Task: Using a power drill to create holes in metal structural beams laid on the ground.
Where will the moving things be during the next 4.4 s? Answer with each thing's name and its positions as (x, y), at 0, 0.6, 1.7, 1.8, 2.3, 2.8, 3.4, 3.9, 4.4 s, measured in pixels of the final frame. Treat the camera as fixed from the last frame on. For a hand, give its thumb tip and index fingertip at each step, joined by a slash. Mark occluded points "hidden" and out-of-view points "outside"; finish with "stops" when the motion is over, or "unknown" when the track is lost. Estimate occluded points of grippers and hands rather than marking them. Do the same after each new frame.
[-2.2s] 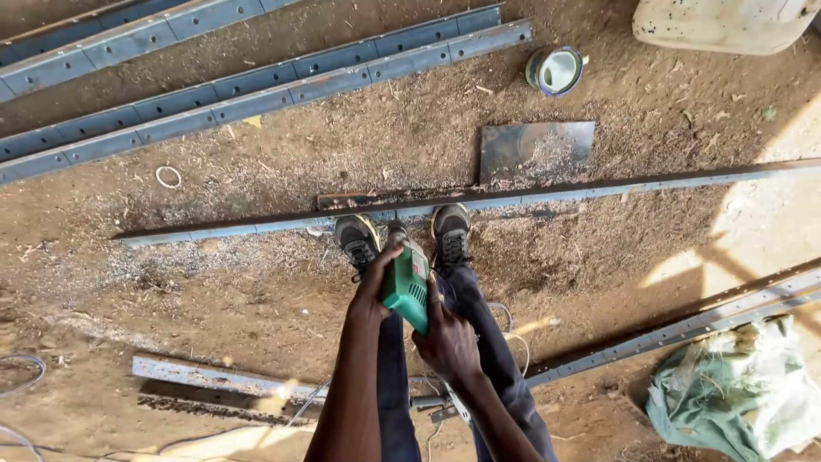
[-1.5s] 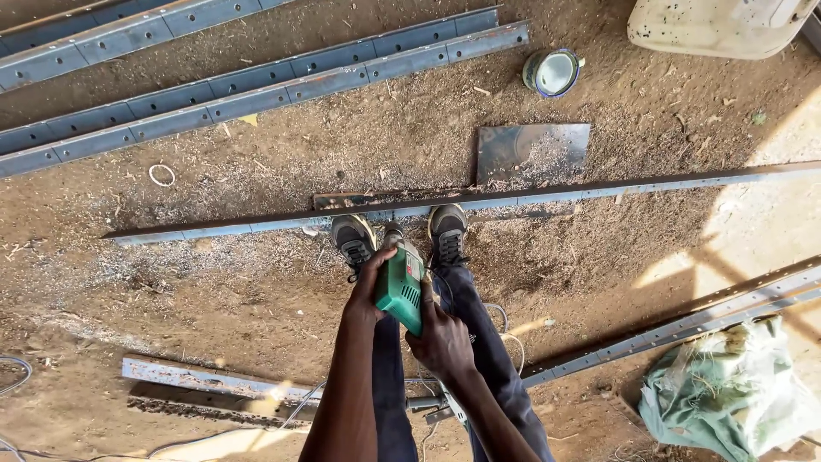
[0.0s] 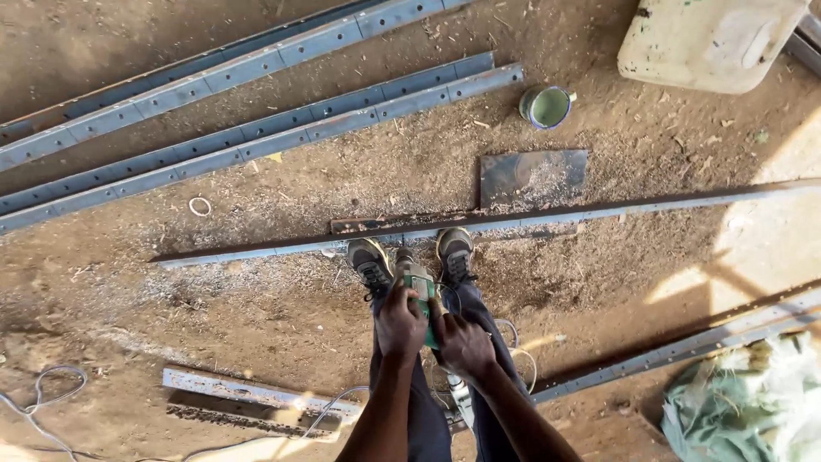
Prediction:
right hand: (441, 335)/(433, 298) (424, 343)/(421, 331) (419, 344)/(420, 315) (420, 341)/(421, 313) (416, 345)/(419, 293) (417, 342)/(414, 311) (421, 341)/(420, 327) (419, 333)/(420, 326) (424, 331)/(424, 324)

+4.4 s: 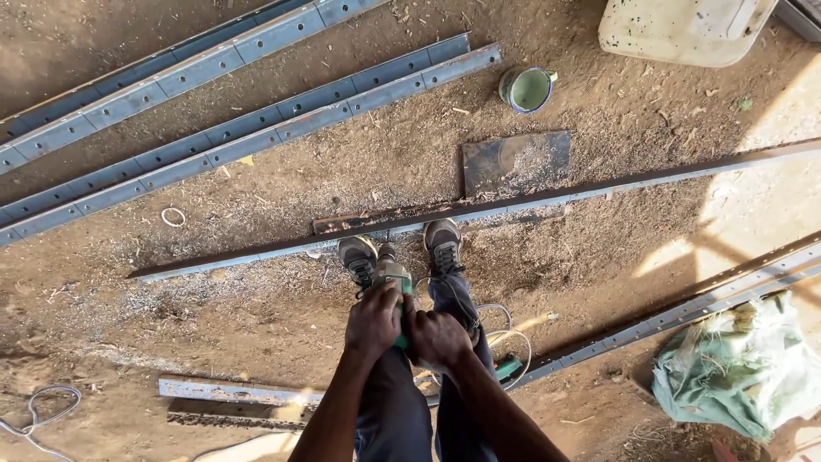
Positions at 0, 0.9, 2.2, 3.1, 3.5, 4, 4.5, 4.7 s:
left hand: (394, 306)/(397, 303) (391, 303)/(396, 301) (389, 300)/(394, 299) (388, 299)/(393, 300) (386, 297)/(392, 296) (410, 276)/(373, 284) (418, 279)/(383, 290) (419, 278)/(381, 288)
right hand: (415, 341)/(414, 332) (414, 338)/(416, 332) (411, 333)/(407, 289) (408, 339)/(412, 325) (411, 338)/(415, 330) (410, 334)/(402, 295) (412, 337)/(412, 320) (417, 341)/(415, 324)

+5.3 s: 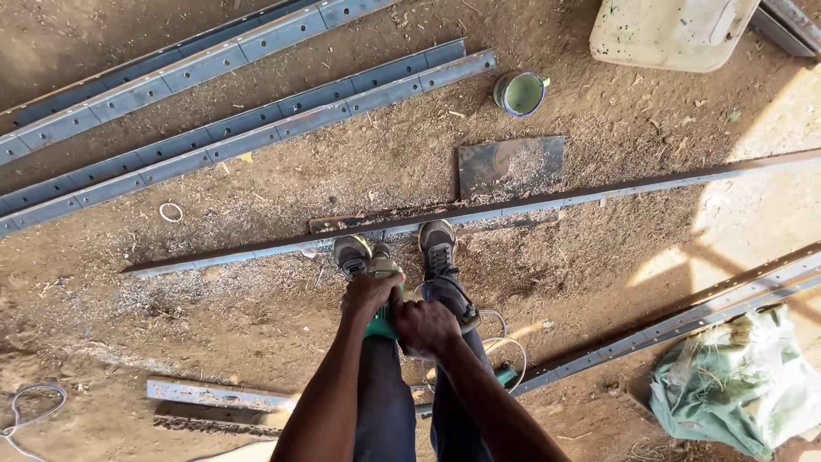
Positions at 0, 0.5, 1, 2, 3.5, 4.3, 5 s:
green power drill: (384, 298) (382, 302) (412, 356) (460, 293) (468, 291) (467, 280) (458, 273)
left hand: (411, 270)/(374, 283) (410, 276)/(371, 280) (432, 337)/(411, 322) (475, 275)/(441, 274) (482, 278)/(451, 266) (468, 292)/(473, 285) (451, 285)/(458, 274)
right hand: (407, 334)/(404, 311) (401, 341)/(401, 314) (439, 408)/(428, 344) (481, 336)/(476, 294) (486, 334)/(486, 286) (496, 330)/(484, 285) (473, 322)/(475, 277)

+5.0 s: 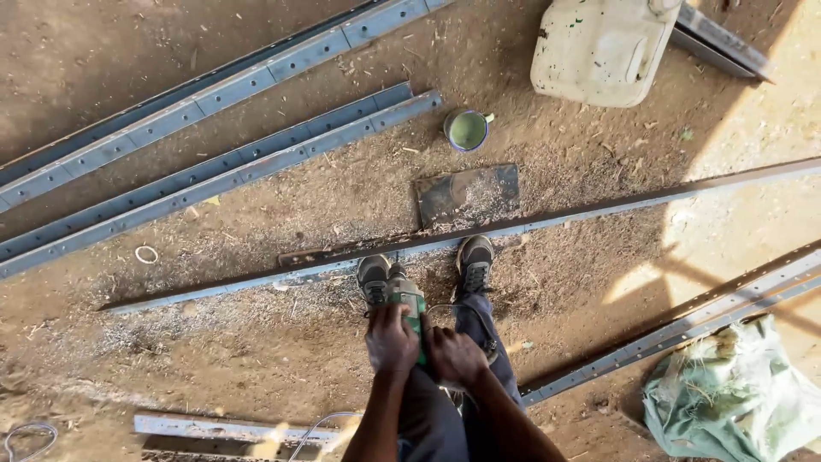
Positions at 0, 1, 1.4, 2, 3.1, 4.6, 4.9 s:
left hand: (401, 319)/(406, 308) (399, 313)/(409, 309) (393, 309)/(406, 306) (393, 306)/(406, 304) (387, 306)/(399, 303) (393, 302)/(405, 301) (399, 304)/(407, 303)
right hand: (420, 355)/(423, 310) (433, 348)/(437, 336) (433, 342)/(427, 307) (430, 341)/(427, 313) (427, 338)/(423, 313) (425, 344)/(422, 302) (427, 347)/(425, 319)

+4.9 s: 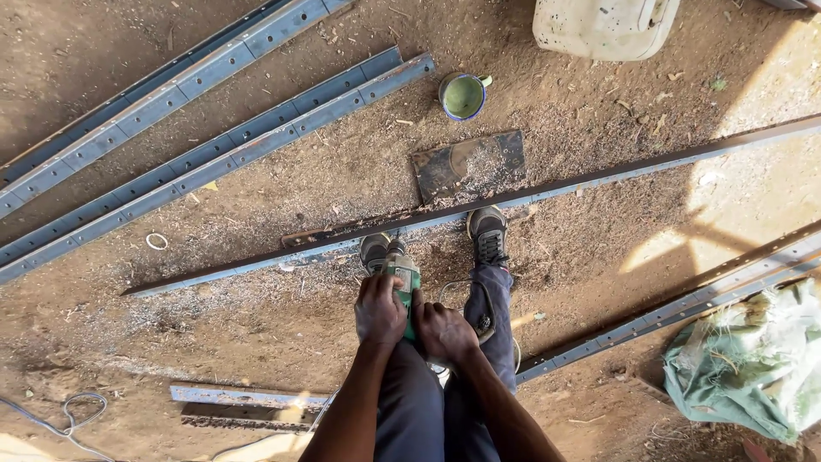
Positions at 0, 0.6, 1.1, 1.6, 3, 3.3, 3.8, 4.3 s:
green power drill: (403, 284) (405, 286) (402, 283) (400, 283) (399, 301) (384, 310) (418, 314) (430, 300)
left hand: (392, 289)/(399, 288) (395, 291)/(401, 292) (395, 291)/(401, 291) (394, 291)/(399, 289) (418, 291)/(385, 275) (416, 299)/(384, 272) (429, 285)/(425, 294) (435, 275)/(432, 282)
right hand: (419, 333)/(418, 304) (417, 333)/(415, 291) (416, 336)/(418, 314) (414, 332)/(416, 307) (418, 340)/(412, 310) (416, 348)/(416, 329) (438, 359)/(440, 306) (455, 339)/(451, 294)

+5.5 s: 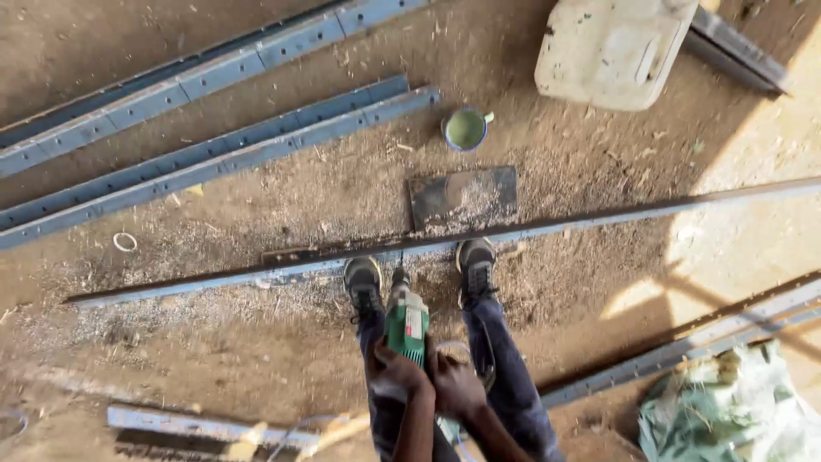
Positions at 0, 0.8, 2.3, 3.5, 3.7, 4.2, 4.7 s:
green power drill: (407, 325) (412, 318) (402, 309) stops
left hand: (381, 351)/(389, 338) (388, 346)/(395, 333) (360, 338)/(360, 330) (376, 321)/(380, 310) (372, 314)/(377, 311) (370, 317)/(382, 311) (376, 323)/(381, 317)
right hand: (429, 384)/(430, 335) (433, 371)/(436, 321) (411, 361)/(427, 343) (420, 356)/(436, 340) (416, 350)/(428, 320) (412, 358)/(424, 313) (422, 362)/(429, 318)

